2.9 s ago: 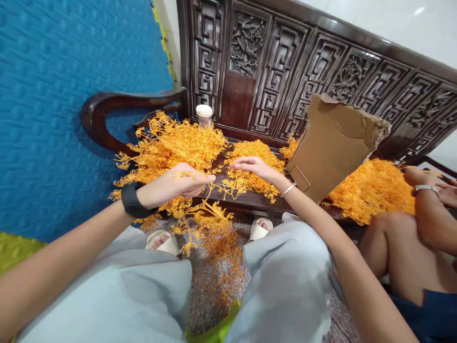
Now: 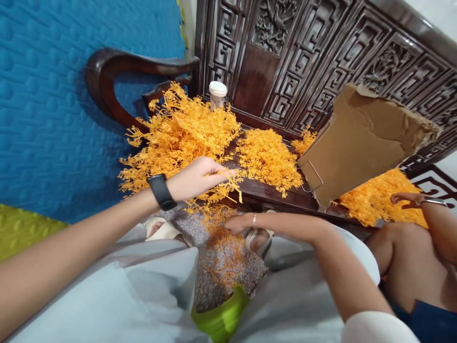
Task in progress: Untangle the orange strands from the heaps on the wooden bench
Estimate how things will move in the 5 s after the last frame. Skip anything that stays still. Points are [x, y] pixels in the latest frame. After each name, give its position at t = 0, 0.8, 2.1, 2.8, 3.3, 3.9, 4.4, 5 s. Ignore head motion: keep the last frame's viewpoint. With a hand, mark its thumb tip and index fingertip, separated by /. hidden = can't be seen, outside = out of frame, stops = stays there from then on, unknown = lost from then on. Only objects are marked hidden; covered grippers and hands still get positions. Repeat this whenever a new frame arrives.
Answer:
orange plastic leafy sprig: [214, 193] [221, 192] [240, 176] [244, 187] [241, 196] [234, 182] [236, 181] [240, 188]
left hand: [237, 176]/[210, 181] [234, 152]/[205, 169] [230, 137]/[204, 156] [253, 161]/[230, 175] [259, 170]/[231, 188] [242, 148]/[216, 165] [247, 151]/[219, 167] [253, 167]/[232, 180]

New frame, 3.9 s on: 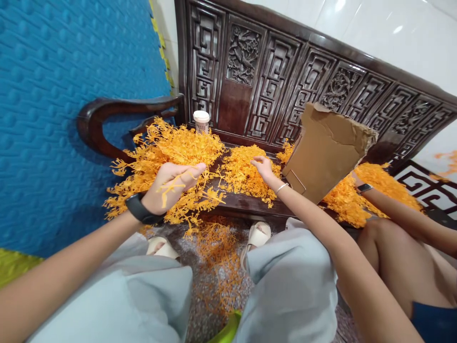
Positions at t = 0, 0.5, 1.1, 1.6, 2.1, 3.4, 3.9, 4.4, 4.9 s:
orange plastic leafy sprig: [199, 198] [201, 198] [206, 203] [210, 199] hidden [206, 204] [222, 207] [203, 198] [198, 210]
left hand: [202, 169]/[182, 186] [207, 170]/[185, 187] [216, 183]/[199, 196] [221, 186]/[201, 202] unknown
right hand: [251, 160]/[252, 158] [235, 167]/[235, 178] [234, 169]/[233, 171] [245, 166]/[246, 169] [271, 163]/[272, 160] [241, 172]/[241, 176] [261, 161]/[262, 164] [263, 165]/[263, 162] [238, 167]/[237, 176]

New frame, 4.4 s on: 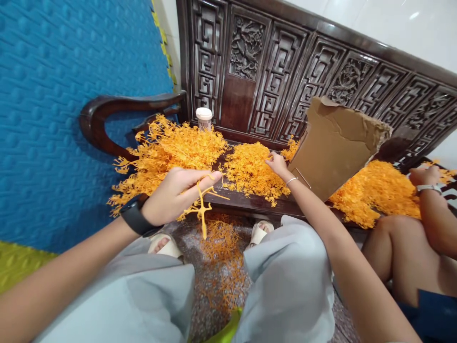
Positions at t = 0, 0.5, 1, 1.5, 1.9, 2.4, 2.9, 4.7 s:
orange plastic leafy sprig: [202, 198] [198, 210] [207, 209] [212, 146] [172, 126] hidden hidden hidden
orange plastic branching stem: hidden hidden hidden [229, 182] [224, 174] [211, 179] [218, 174] hidden
left hand: [219, 177]/[202, 196] [219, 170]/[215, 184] [229, 181]/[225, 180] [207, 144]/[231, 174] [215, 155]/[223, 157] [204, 148]/[214, 159] [227, 182]/[220, 191] unknown
right hand: [266, 163]/[266, 159] [241, 165]/[239, 175] [220, 189]/[220, 188] [233, 163]/[228, 159] [227, 181]/[223, 177] [220, 179]/[217, 181] [215, 177]/[221, 184] [235, 151]/[233, 156]

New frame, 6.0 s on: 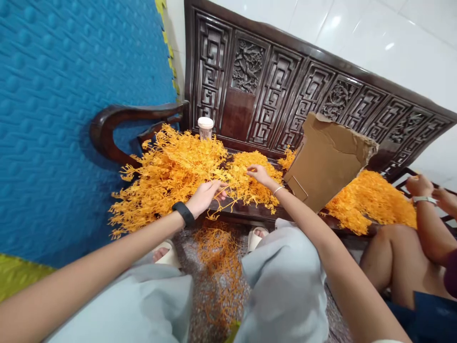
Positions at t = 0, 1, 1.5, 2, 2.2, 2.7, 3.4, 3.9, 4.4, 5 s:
orange plastic branching stem: [225, 192] [225, 182] [227, 200] [231, 200] [236, 200] [227, 212] [219, 204] [221, 198] [219, 201] [239, 204]
left hand: [223, 181]/[228, 187] [215, 171]/[216, 172] [226, 176]/[224, 184] [233, 175]/[226, 186] [233, 174]/[228, 185] [240, 181]/[226, 194] [219, 177]/[207, 191] [215, 176]/[208, 188] [213, 177]/[205, 188] [231, 179]/[225, 190]
right hand: [246, 171]/[245, 172] [250, 172]/[250, 176] [254, 168]/[254, 172] [251, 165]/[250, 168] [246, 165]/[245, 168] [267, 169]/[266, 170] [250, 163]/[246, 172] [246, 188]/[247, 184] [249, 187]/[250, 187] [247, 163]/[248, 165]

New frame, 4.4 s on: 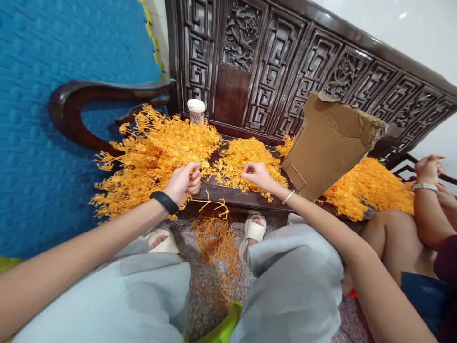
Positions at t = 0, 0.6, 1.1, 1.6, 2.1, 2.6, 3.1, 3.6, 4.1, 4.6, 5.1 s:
orange plastic branching stem: [209, 191] [231, 193] [213, 191] [206, 187] [212, 190] [230, 190] [225, 186] [217, 203] [206, 196] [205, 194] [211, 192]
left hand: [202, 164]/[193, 177] [223, 166]/[215, 178] [202, 163]/[191, 177] [191, 161]/[181, 173] [204, 164]/[196, 176] [217, 163]/[212, 174] [211, 158]/[206, 170] [220, 169]/[208, 183] [209, 166]/[195, 181] [200, 165]/[186, 179] [206, 164]/[193, 178]
right hand: [243, 175]/[244, 176] [241, 150]/[242, 151] [234, 155]/[233, 154] [227, 179]/[226, 178] [238, 160]/[241, 167] [232, 144]/[232, 149] [228, 138]/[227, 144] [262, 151]/[264, 149] [229, 143]/[222, 159] [232, 159]/[232, 160] [240, 173]/[241, 173]

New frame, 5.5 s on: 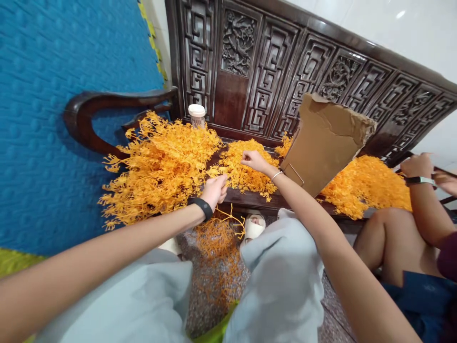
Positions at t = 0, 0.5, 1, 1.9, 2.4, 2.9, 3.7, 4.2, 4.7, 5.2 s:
orange plastic branching stem: [228, 202] [232, 197] [227, 212] [212, 200] [220, 191] [215, 194] [229, 195] [234, 203] [220, 205] [207, 197]
left hand: [229, 173]/[221, 184] [225, 167]/[219, 177] [233, 177]/[222, 192] [221, 178]/[205, 194] [218, 171]/[218, 181] [215, 172]/[215, 181] [228, 161]/[221, 173] [229, 174]/[221, 186] [224, 169]/[212, 184] [207, 160]/[194, 177]
right hand: [243, 161]/[243, 162] [238, 151]/[237, 152] [263, 151]/[262, 151] [231, 179]/[228, 176] [241, 177]/[243, 175] [243, 175]/[245, 178] [241, 148]/[241, 153] [261, 148]/[257, 148] [257, 144]/[257, 142] [230, 150]/[231, 155]

